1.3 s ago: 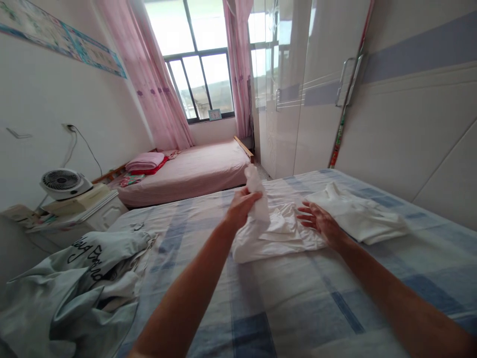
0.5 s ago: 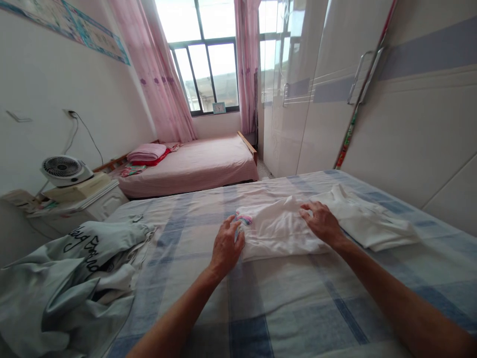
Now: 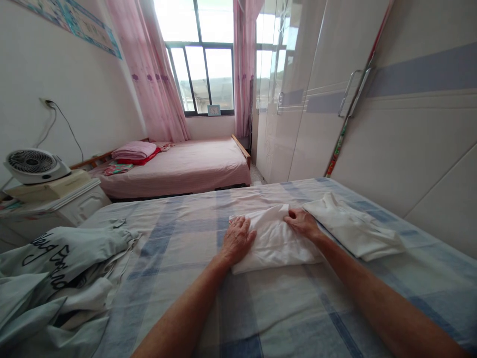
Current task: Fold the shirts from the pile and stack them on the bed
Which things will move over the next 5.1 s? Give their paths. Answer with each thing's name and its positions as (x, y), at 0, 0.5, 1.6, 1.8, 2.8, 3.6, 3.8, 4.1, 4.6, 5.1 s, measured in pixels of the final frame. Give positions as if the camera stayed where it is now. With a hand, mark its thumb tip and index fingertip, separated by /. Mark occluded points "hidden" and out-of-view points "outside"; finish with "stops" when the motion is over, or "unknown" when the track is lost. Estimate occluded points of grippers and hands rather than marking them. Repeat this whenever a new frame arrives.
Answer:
white T-shirt with colorful print: (273, 240) (274, 239) (276, 242) (274, 241) (267, 244) (232, 175) (222, 238) (223, 261) (228, 257) (228, 256)
left hand: (254, 230)/(252, 219) (258, 234)/(254, 221) (272, 251)/(272, 234) (267, 245)/(267, 235) (234, 249)/(230, 242) (209, 164)/(202, 162) (201, 270)/(196, 266) (198, 279)/(203, 272) (199, 231)/(192, 240) (205, 223)/(203, 224)
right hand: (286, 216)/(288, 219) (297, 227)/(296, 217) (276, 224)/(275, 216) (270, 214)/(269, 208) (234, 224)/(233, 225) (262, 154)/(258, 151) (264, 246)/(256, 244) (257, 271)/(248, 260) (247, 225)/(245, 224) (234, 220)/(235, 221)

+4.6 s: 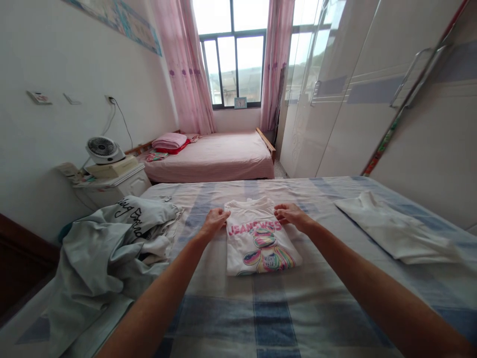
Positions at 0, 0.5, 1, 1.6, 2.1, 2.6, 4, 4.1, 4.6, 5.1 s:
left hand: (233, 211)/(227, 218) (239, 204)/(236, 206) (244, 209)/(245, 201) (260, 217)/(256, 206) unknown
right hand: (276, 212)/(274, 211) (264, 206)/(264, 207) (279, 210)/(279, 211) (279, 215)/(280, 218) (277, 218)/(279, 222) (281, 222)/(282, 226) (279, 210)/(283, 217) (278, 206)/(281, 216) (271, 203)/(274, 208) (270, 197)/(270, 194)

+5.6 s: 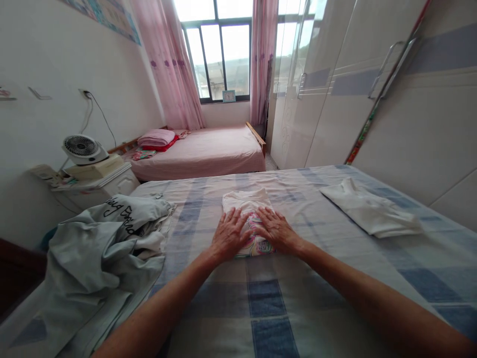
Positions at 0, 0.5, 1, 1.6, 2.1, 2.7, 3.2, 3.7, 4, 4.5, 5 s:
white T-shirt with colorful print: (250, 221) (250, 225) (252, 227) (251, 226) (250, 219) (343, 177) (375, 204) (361, 201) stops
pale gray-green shirt with black script: (104, 249) (104, 249) (104, 249) (104, 249) (104, 249) (104, 249) (104, 249) (104, 249) (104, 249) (104, 249) (114, 250)
left hand: (250, 227)/(246, 212) (252, 262)/(257, 240) (235, 254)/(253, 240) (238, 247)/(247, 237) (239, 243)/(245, 232) (236, 238)/(241, 234) (238, 240)/(242, 237) (238, 241)/(242, 237) (239, 242)/(242, 237) (240, 243)/(242, 238) (120, 223)/(108, 220)
right hand: (258, 225)/(257, 210) (267, 235)/(264, 216) (285, 222)/(278, 215) (291, 222)/(283, 226) (255, 223)/(258, 224) (350, 165)/(350, 153) (399, 215)/(399, 217) (422, 202)/(471, 195) (322, 200)/(323, 188) (291, 213)/(290, 204) (292, 214)/(290, 205)

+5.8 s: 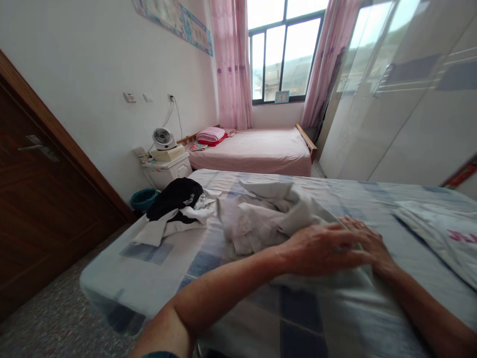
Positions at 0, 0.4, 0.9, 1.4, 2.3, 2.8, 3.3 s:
pale gray-green shirt with black script: (279, 224) (300, 248) (300, 246) (298, 239) (298, 247) (303, 242) (388, 167)
left hand: (356, 247)/(360, 242) (275, 206)/(272, 204) (267, 216)/(265, 219) (244, 174)/(241, 177) (264, 226)/(268, 210) (261, 192)/(262, 197) (258, 160)/(255, 166)
right hand: (345, 233)/(338, 222) (341, 229)/(336, 223) (333, 235)/(327, 235) (335, 234)/(334, 239) (338, 230)/(329, 216) (352, 221)/(347, 221) unknown

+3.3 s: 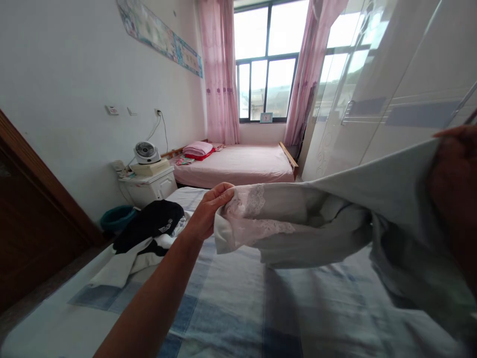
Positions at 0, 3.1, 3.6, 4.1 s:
pale gray-green shirt with black script: (350, 219) (321, 272) (297, 251) hidden
left hand: (237, 192)/(234, 196) (284, 239)/(286, 236) (223, 183)/(227, 185) (233, 227)/(233, 215)

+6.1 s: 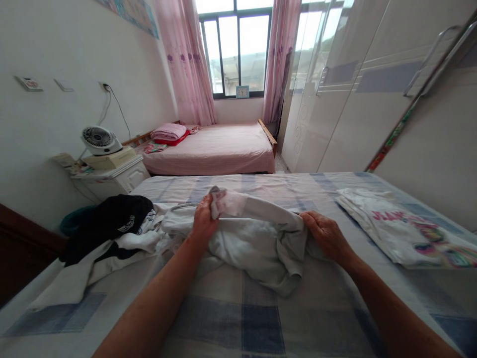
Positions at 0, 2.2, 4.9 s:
pale gray-green shirt with black script: (250, 237) (246, 195) (262, 260)
left hand: (210, 193)/(214, 191) (150, 180)/(149, 188) (223, 202)/(218, 197)
right hand: (303, 215)/(299, 222) (357, 194)/(355, 190) (348, 240)/(345, 237)

